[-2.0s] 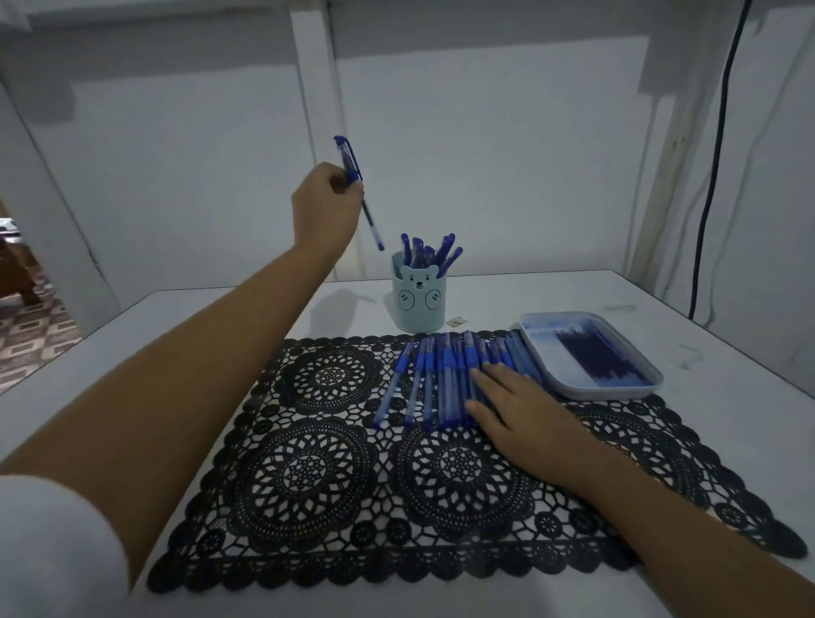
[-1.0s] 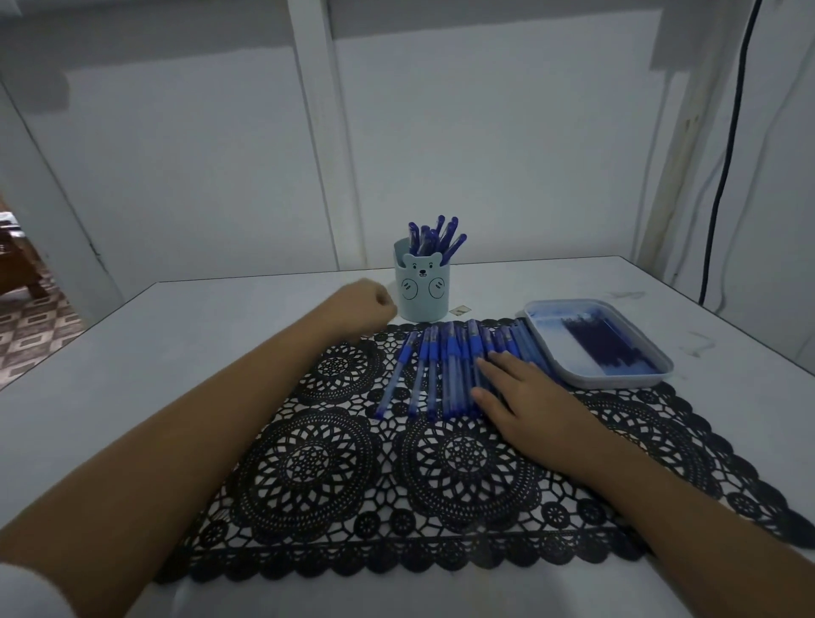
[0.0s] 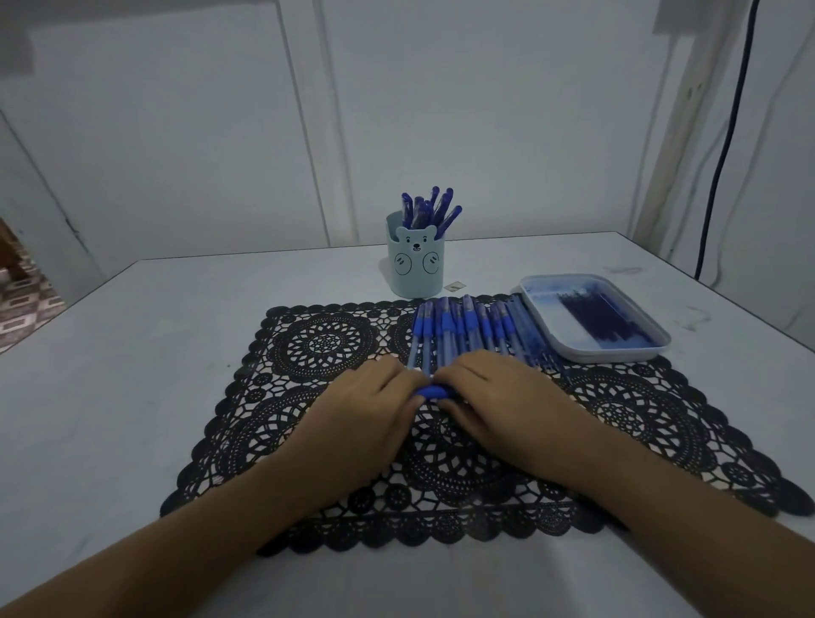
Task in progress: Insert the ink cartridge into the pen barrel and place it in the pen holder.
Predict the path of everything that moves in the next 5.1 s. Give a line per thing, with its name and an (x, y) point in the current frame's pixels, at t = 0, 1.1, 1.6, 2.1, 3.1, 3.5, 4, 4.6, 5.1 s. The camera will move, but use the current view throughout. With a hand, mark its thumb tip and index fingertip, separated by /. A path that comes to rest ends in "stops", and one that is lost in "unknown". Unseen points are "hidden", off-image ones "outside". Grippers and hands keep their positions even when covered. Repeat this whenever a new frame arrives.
blue-grip pen barrel: (422, 391) (403, 376) (418, 388) (417, 390) (407, 378) (415, 390) (401, 382) (407, 387) (390, 373)
empty clear ink cartridge: hidden hidden hidden hidden (455, 359) (450, 385) (446, 367) (449, 377) (537, 295)
small silver pen tip: hidden (448, 366) (462, 376) (458, 382) hidden hidden hidden hidden hidden
left hand: (421, 392)/(427, 386) (401, 378)/(411, 364) (410, 383)/(426, 379) (412, 386)/(424, 379) (399, 375)/(413, 375) (417, 389)/(433, 371) (405, 379)/(420, 362) (409, 387)/(424, 367) (396, 376)/(406, 360)
right hand: (436, 401)/(437, 394) (459, 348)/(459, 375) (439, 383)/(447, 388) (452, 371)/(465, 398) (483, 342)/(480, 340) (469, 374)/(449, 381) (470, 390)/(469, 390) (463, 364)/(457, 371) (574, 289)/(572, 292)

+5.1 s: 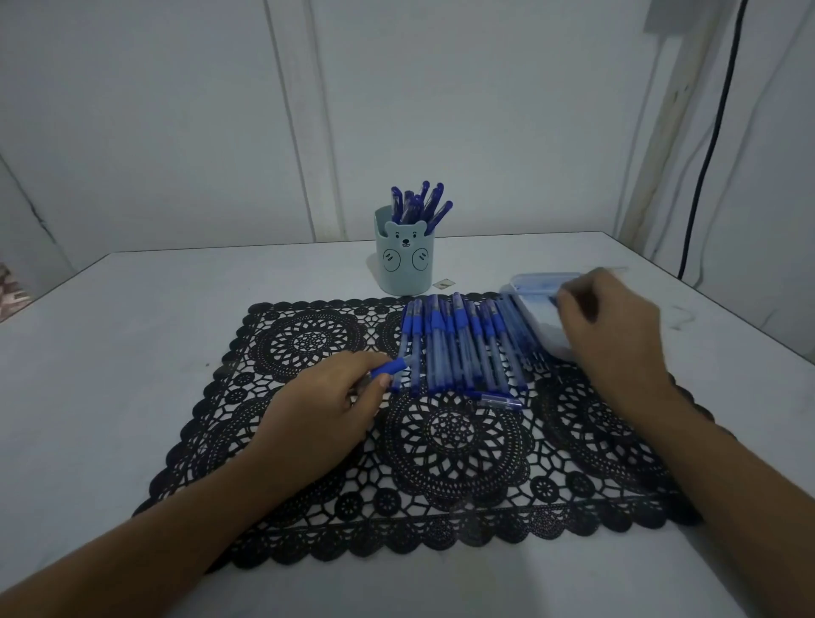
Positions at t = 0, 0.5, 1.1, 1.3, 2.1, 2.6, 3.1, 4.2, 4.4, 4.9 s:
blue-grip pen barrel: (379, 372) (380, 374) (381, 374) (382, 374) (389, 375) (390, 364) (396, 369) (394, 372) (394, 374) (398, 378)
dark blue ink cartridge: hidden hidden hidden (561, 311) (492, 292) (498, 302) (470, 332) (432, 358) (432, 359) hidden
left hand: (385, 376)/(395, 359) (388, 378)/(399, 363) (388, 379)/(401, 365) (390, 378)/(402, 364) (398, 379)/(411, 362) (392, 366)/(411, 351) (397, 373)/(421, 353) (400, 377)/(419, 356) (399, 379)/(419, 356) (402, 383)/(418, 359)
right hand: (566, 287)/(563, 290) (573, 302)/(574, 306) (583, 334)/(594, 333) (587, 331)/(593, 334) (460, 337)/(449, 330) (461, 330)/(450, 320) (427, 368)/(411, 346) (450, 410)/(439, 389) (452, 380)/(444, 378) (446, 360)/(436, 353)

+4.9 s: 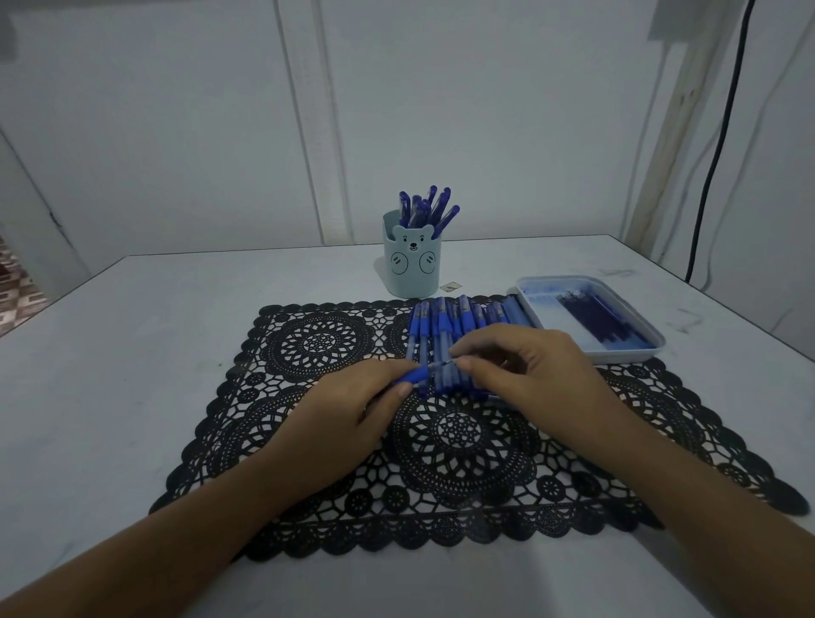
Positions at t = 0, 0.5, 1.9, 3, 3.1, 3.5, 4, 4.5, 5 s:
blue-grip pen barrel: (406, 378) (421, 390) (413, 387) (407, 382) (407, 382) (413, 393) (407, 357) (352, 131) (390, 212)
clear and blue pen cap: hidden hidden (499, 399) (474, 360) (465, 365) (449, 377) (441, 349) (328, 86) hidden
small silver pen tip: (456, 361) (464, 377) (457, 378) (445, 371) hidden hidden hidden hidden hidden
left hand: (411, 383)/(426, 360) (422, 396)/(436, 373) (413, 392)/(426, 369) (410, 385)/(422, 368) (411, 386)/(425, 367) (410, 387)/(426, 387) (414, 362)/(415, 342) (346, 116)/(332, 92) (397, 171)/(402, 188)
right hand: (454, 361)/(444, 354) (439, 369)/(449, 381) (484, 382)/(512, 380) (471, 353)/(470, 358) (462, 359)/(459, 362) (443, 382)/(427, 375) (444, 355)/(434, 335) (464, 361)/(461, 321) (463, 360)/(461, 322)

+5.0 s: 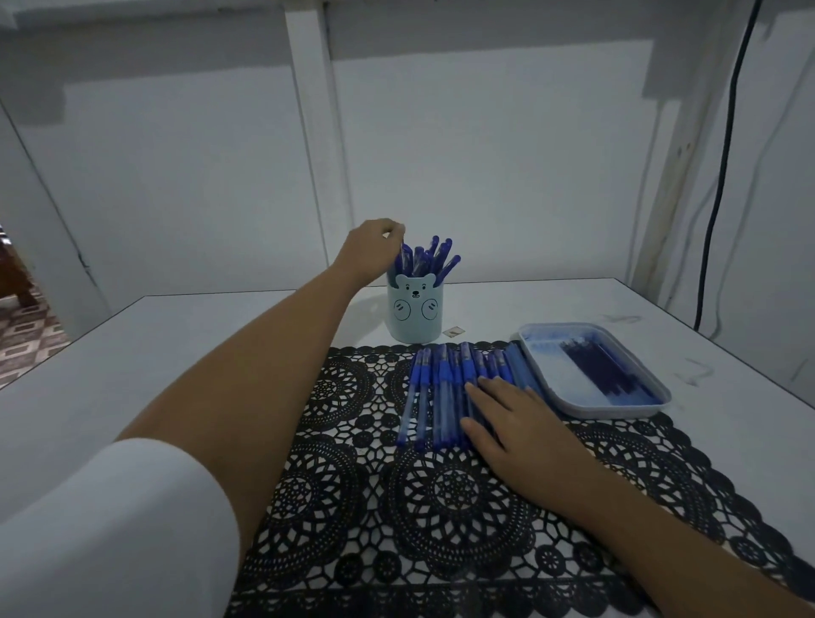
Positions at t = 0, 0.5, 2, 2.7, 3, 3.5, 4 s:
blue-grip pen barrel: (423, 398) (423, 398) (397, 467) (380, 439) (390, 457) stops
small silver pen tip: hidden hidden hidden (440, 419) (450, 445) (447, 443) hidden
left hand: (400, 224)/(405, 239) (407, 337)/(408, 341) (405, 459)/(402, 466) (383, 443)/(385, 438) (396, 454)/(398, 445) (395, 447)/(402, 459) (396, 449)/(406, 446)
right hand: (462, 413)/(461, 372) (461, 414)/(459, 374) (424, 464)/(435, 468) (449, 440)/(441, 405) (451, 417)/(468, 462) (444, 428)/(453, 468) (435, 438)/(441, 441)

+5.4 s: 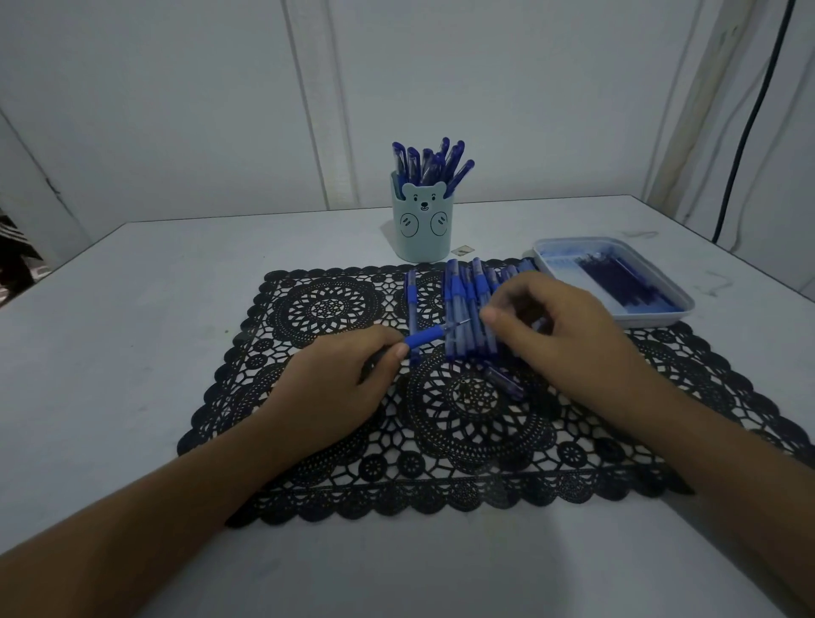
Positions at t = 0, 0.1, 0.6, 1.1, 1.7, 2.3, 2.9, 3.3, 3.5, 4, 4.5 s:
empty clear ink cartridge: (458, 322) (462, 336) (549, 256) (529, 285) stops
dark blue ink cartridge: hidden hidden hidden hidden (618, 281) (586, 232) (530, 265) (520, 277) (507, 290) (462, 311) (458, 313)
right hand: (479, 313)/(481, 314) (460, 336)/(455, 322) (608, 244)/(605, 246) (550, 288)/(558, 288) (602, 302)/(617, 303) (605, 250)/(606, 255) (495, 289)/(490, 276) (492, 291)/(491, 283) (468, 319)/(451, 304) (471, 314)/(456, 300) (479, 311)/(472, 309)

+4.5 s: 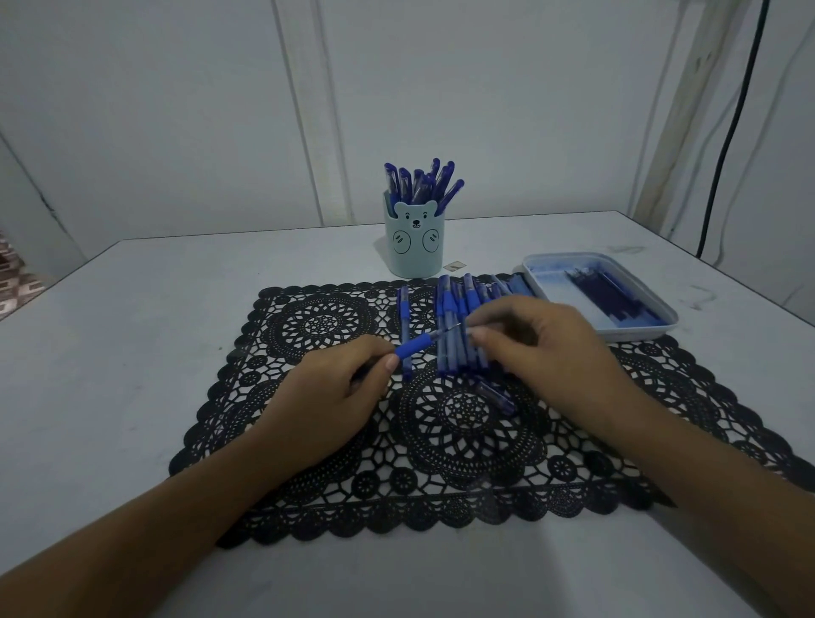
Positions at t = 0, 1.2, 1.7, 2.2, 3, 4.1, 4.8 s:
blue-grip pen barrel: (397, 350) (413, 368) (413, 371) (399, 356) (413, 369) (361, 220) (417, 173)
clear and blue pen cap: (497, 398) (497, 398) (497, 398) (488, 382) (474, 355) (379, 195) hidden
small silver pen tip: (470, 329) (469, 353) (462, 364) (451, 338) hidden hidden hidden
left hand: (393, 358)/(403, 359) (409, 371)/(418, 368) (408, 371)/(415, 367) (395, 360)/(402, 357) (409, 370)/(418, 363) (369, 227)/(367, 205) (415, 138)/(419, 137)
right hand: (469, 327)/(462, 325) (449, 351)/(459, 366) (454, 348)/(467, 375) (463, 386)/(495, 384) (454, 355)/(445, 359) (467, 342)/(468, 304) (468, 343)/(461, 302)

